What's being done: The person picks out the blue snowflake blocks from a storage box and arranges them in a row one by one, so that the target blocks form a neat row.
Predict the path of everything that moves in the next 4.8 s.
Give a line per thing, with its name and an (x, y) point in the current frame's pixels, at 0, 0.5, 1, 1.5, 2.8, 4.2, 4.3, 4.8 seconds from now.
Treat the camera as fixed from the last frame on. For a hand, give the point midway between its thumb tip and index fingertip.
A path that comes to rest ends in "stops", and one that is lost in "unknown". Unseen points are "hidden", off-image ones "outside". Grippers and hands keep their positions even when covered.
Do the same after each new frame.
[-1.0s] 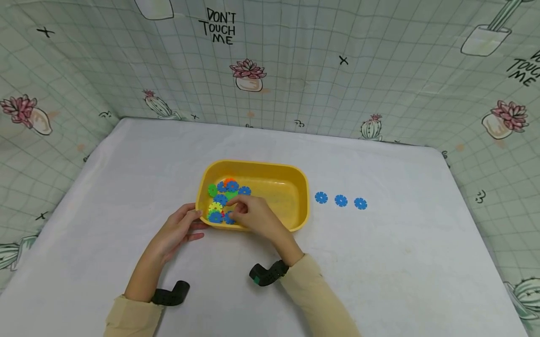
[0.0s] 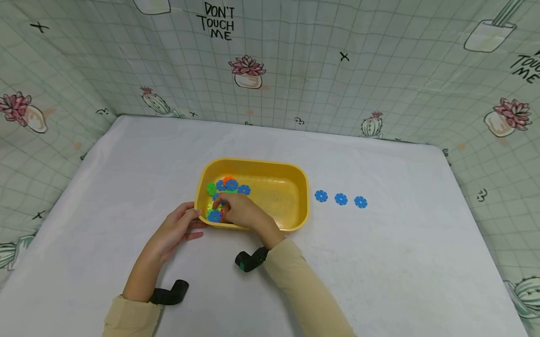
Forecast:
blue snowflake block: (214, 216) (214, 216) (214, 216) (216, 217) (218, 212) (289, 202) (297, 201) (339, 189)
right hand: (220, 214) (219, 215) (219, 215) (221, 214) (226, 209) (299, 201) (306, 199) (348, 190)

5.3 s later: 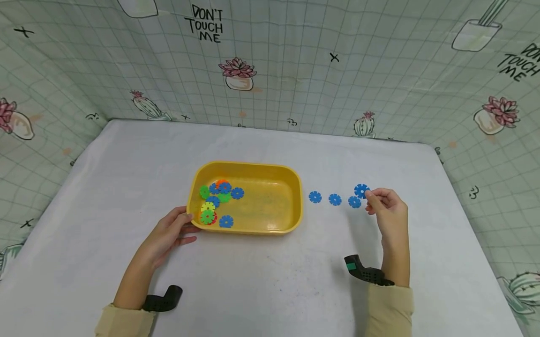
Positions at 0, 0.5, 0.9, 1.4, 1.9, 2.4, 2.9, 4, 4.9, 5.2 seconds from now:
blue snowflake block: (362, 191) (373, 201) (376, 206) stops
right hand: (370, 192) (379, 201) (382, 205) (379, 207) (378, 209) (379, 209) (384, 201) (269, 212) (231, 215) (229, 216)

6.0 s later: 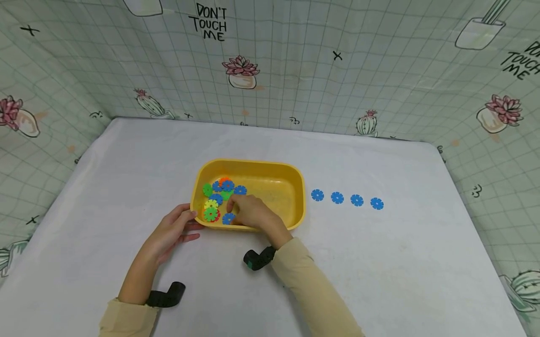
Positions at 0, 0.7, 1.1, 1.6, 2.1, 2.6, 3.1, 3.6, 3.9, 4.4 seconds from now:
blue snowflake block: (229, 218) (229, 219) (230, 219) (231, 218) (237, 207) (272, 195) (316, 192) (359, 194) (378, 196) (399, 203)
right hand: (232, 217) (233, 217) (234, 218) (236, 214) (246, 204) (280, 195) (324, 191) (366, 194) (384, 197) (403, 205)

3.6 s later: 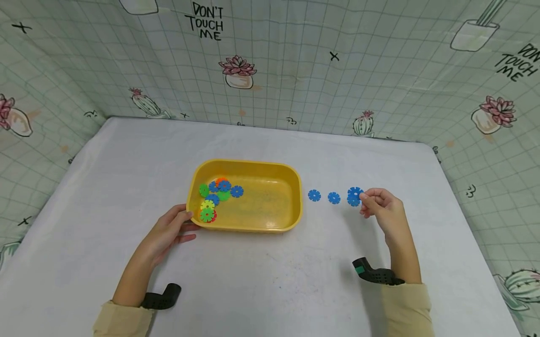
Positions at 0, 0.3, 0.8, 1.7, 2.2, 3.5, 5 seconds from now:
blue snowflake block: (355, 194) (374, 196) (395, 204) (395, 207) (394, 207) hidden (393, 207)
right hand: (363, 194) (380, 197) (399, 205) (398, 210) (397, 212) (380, 194) (225, 198)

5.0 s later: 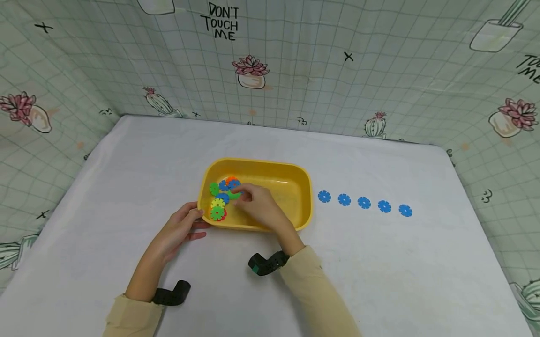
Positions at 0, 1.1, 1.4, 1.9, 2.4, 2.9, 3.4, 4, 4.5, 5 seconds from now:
blue snowflake block: (223, 198) (223, 198) (223, 198) (223, 198) (224, 199) (223, 199) (226, 208) (247, 204) (282, 206) (312, 205)
right hand: (236, 197) (227, 197) (228, 197) (228, 198) (230, 198) (230, 200) (234, 205) (257, 205) (291, 207) (321, 207)

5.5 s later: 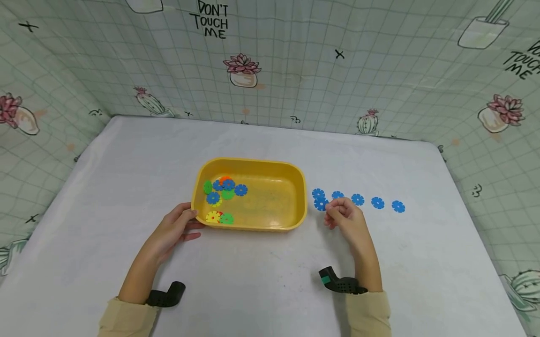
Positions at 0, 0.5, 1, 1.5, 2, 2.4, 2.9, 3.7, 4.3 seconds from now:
right hand: (328, 205) (332, 211) (328, 213) (327, 215) (327, 215) (327, 215) (327, 215) (320, 202) (264, 207)

